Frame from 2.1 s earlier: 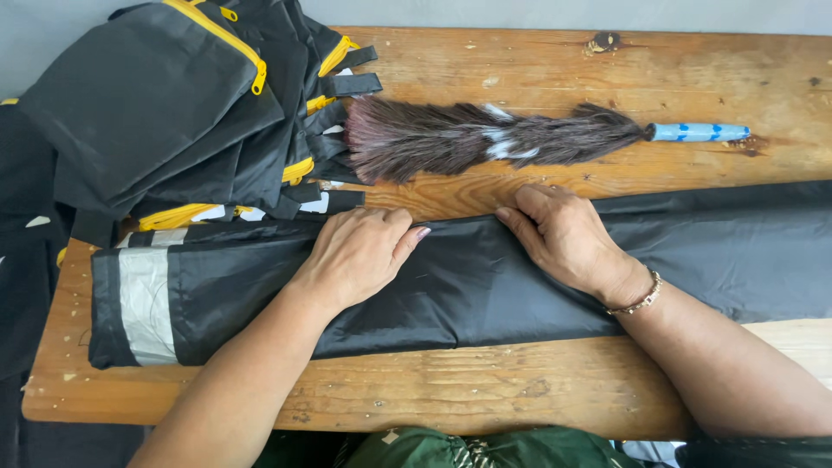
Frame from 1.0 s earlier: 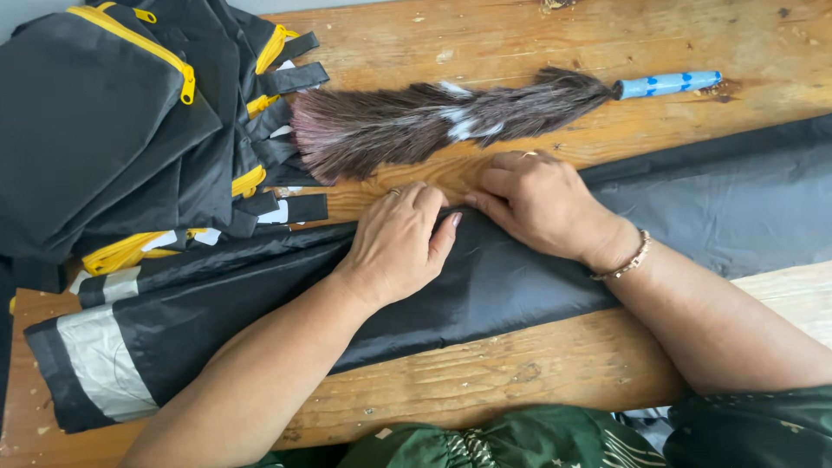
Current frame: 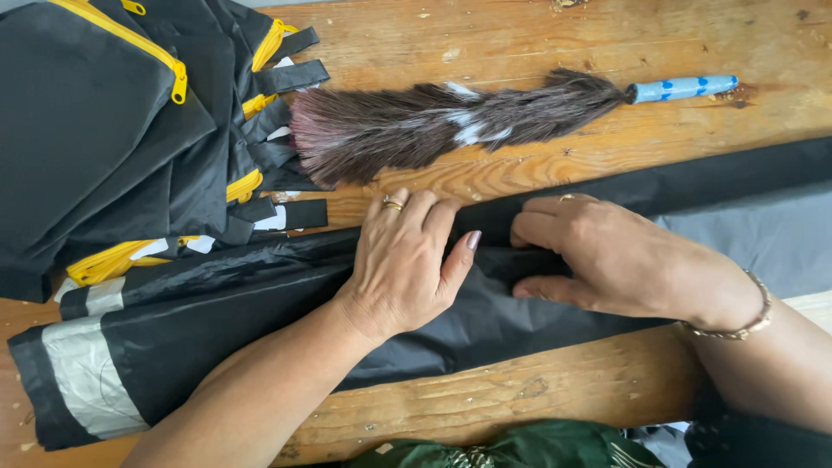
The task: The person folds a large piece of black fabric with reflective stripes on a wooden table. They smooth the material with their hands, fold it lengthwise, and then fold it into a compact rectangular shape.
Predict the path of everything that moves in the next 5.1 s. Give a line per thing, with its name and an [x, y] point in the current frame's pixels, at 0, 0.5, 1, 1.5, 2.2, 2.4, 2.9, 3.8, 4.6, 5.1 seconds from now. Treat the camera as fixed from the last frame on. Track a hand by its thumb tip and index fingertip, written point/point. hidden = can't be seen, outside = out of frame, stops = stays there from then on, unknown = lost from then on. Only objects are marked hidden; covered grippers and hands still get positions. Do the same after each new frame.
black fabric garment with reflective stripes: [487, 289] [503, 288] [513, 296] [506, 287] [501, 287] [504, 289] [497, 286] [474, 290] [514, 307] [515, 303]
left hand: [478, 236]/[460, 210] [527, 324]/[469, 264] [530, 342]/[472, 303] [485, 264]/[460, 270] [471, 235]/[443, 236] [452, 237]/[451, 228] [463, 230]/[442, 233] [445, 224]/[443, 226] [419, 256]/[392, 248] [387, 244]/[359, 254]
right hand: [519, 296]/[522, 254] [537, 335]/[558, 294] [552, 343]/[584, 313] [511, 261]/[524, 252] [495, 233]/[514, 205] [426, 373]/[438, 245] [579, 235]/[614, 159] [450, 291]/[454, 208] [533, 247]/[550, 236] [539, 230]/[556, 235]

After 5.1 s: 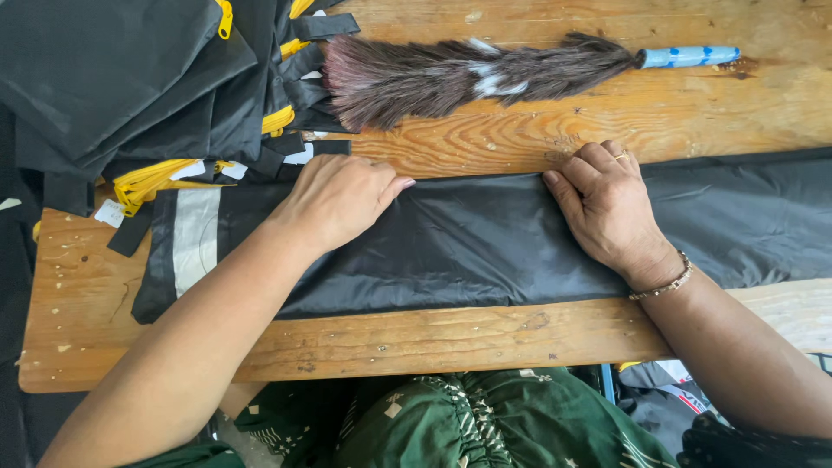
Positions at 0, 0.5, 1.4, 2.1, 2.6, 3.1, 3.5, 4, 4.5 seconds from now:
black fabric garment with reflective stripes: [520, 242] [528, 234] [533, 236] [533, 237] [504, 257] [470, 256] [474, 253] [457, 253] [450, 252]
left hand: [404, 179]/[376, 193] [572, 273]/[544, 190] [559, 270]/[540, 189] [449, 199]/[405, 158] [426, 214]/[384, 220] [489, 203]/[480, 158] [469, 208]/[462, 186] [446, 211]/[435, 202] [435, 210]/[424, 202]
right hand: [545, 174]/[560, 182] [543, 174]/[556, 170] [548, 172]/[556, 175] [562, 168]/[572, 173] [532, 190]/[546, 190] [471, 184]/[480, 180] [506, 245]/[524, 168] [463, 314]/[470, 229] [495, 282]/[517, 191]

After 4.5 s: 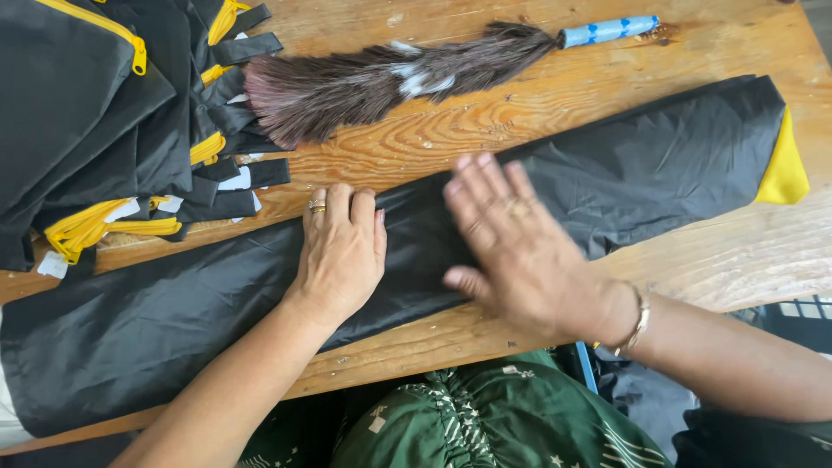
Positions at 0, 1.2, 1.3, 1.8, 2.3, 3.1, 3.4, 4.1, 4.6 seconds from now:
black fabric garment with reflective stripes: [397, 255] [343, 276] [338, 278] [330, 285] stops
left hand: [380, 215]/[368, 208] [438, 204]/[424, 200] [438, 204]/[425, 197] [433, 202]/[428, 189] [434, 202]/[412, 200] [443, 202]/[403, 192] [421, 214]/[398, 210] [423, 203]/[406, 207] [428, 203]/[405, 211]
right hand: [442, 278]/[448, 187] [483, 230]/[486, 153] [499, 213]/[511, 136] [497, 226]/[498, 149] [455, 280]/[447, 198] [463, 189]/[467, 171] [462, 182]/[471, 170] [453, 190]/[469, 174] [459, 186]/[496, 182]

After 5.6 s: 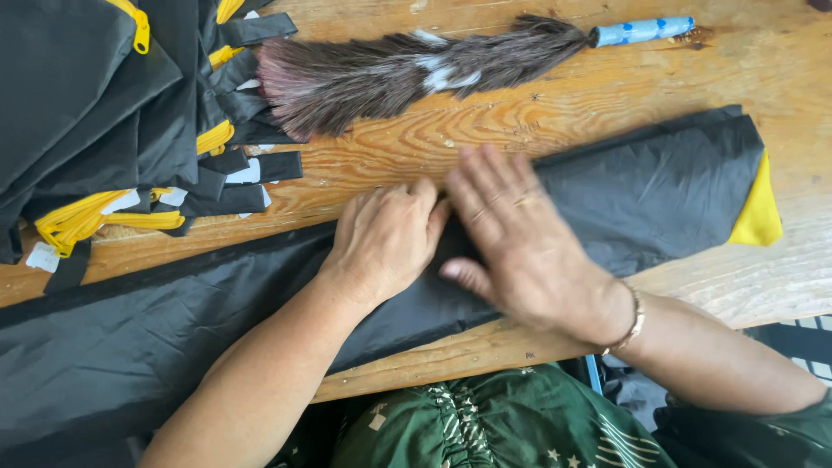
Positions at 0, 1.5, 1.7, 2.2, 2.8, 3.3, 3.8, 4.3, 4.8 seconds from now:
black fabric garment with reflective stripes: [338, 289] [333, 282] [332, 286] [388, 277] [413, 249] [413, 242] [429, 237] [425, 232] [406, 227]
left hand: [448, 203]/[422, 209] [430, 184]/[401, 186] [430, 184]/[402, 190] [482, 187]/[463, 192] [491, 147]/[464, 164] [534, 232]/[529, 210] [594, 278]/[580, 205] [602, 245]/[585, 198] [590, 198]/[576, 147]
right hand: [438, 272]/[450, 175] [467, 233]/[490, 142] [477, 225]/[509, 138] [477, 245]/[489, 162] [488, 289]/[507, 281] [528, 219]/[521, 171] [581, 130]/[574, 96] [576, 144]/[559, 110] [656, 270]/[654, 279]

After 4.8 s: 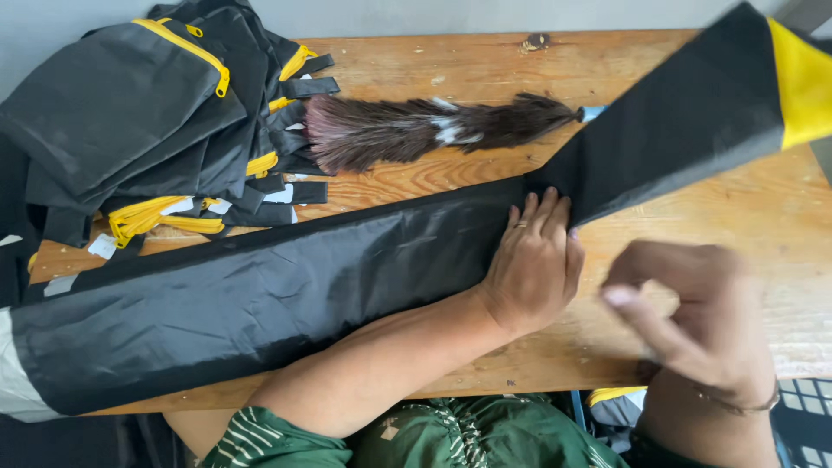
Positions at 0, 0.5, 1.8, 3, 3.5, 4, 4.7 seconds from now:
black fabric garment with reflective stripes: [416, 254] [426, 258] [373, 278] [351, 290] [346, 290] stops
left hand: [575, 242]/[566, 199] [594, 258]/[594, 205] [521, 186]/[501, 190] [465, 212]/[448, 211] [403, 206]/[405, 189] [477, 325]/[513, 254] [449, 295]/[454, 303]
right hand: [609, 289]/[616, 304] [802, 157]/[666, 99] [466, 329]/[528, 205] [611, 309]/[544, 274] [622, 320]/[540, 263] [616, 328]/[542, 264] [611, 343]/[553, 267]

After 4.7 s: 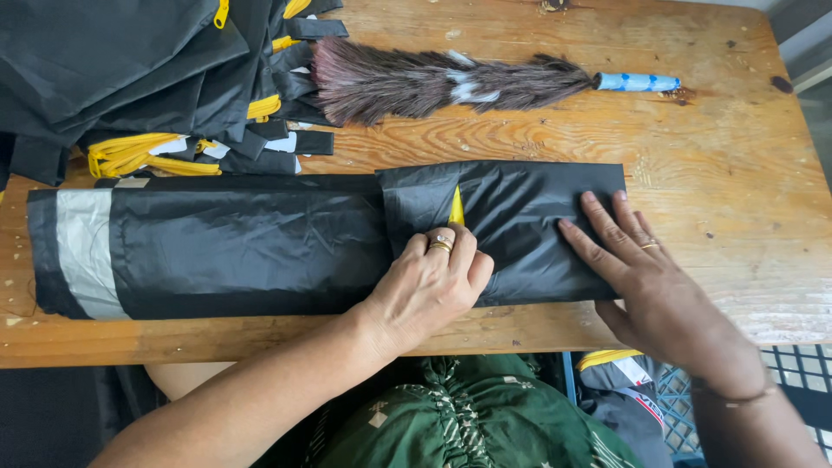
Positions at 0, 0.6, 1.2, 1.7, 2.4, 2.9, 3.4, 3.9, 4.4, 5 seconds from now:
black fabric garment with reflective stripes: [345, 244] [355, 249] [419, 248] [421, 248] [424, 252] [428, 250] [425, 252] stops
left hand: [457, 253]/[461, 261] [488, 261]/[481, 265] [546, 279]/[536, 276] [529, 273]/[523, 271] [463, 269]/[466, 226] [514, 203]/[498, 176] [468, 198]/[493, 186] [468, 200]/[490, 188] [477, 202]/[493, 190] [494, 207]/[482, 209]
right hand: [611, 306]/[564, 227] [502, 213]/[501, 157] [567, 250]/[573, 173] [499, 187]/[519, 205] [485, 192]/[511, 198] [505, 198]/[513, 171] [529, 344]/[505, 250] [514, 324]/[507, 260] [515, 300]/[516, 291] [492, 297]/[508, 298]

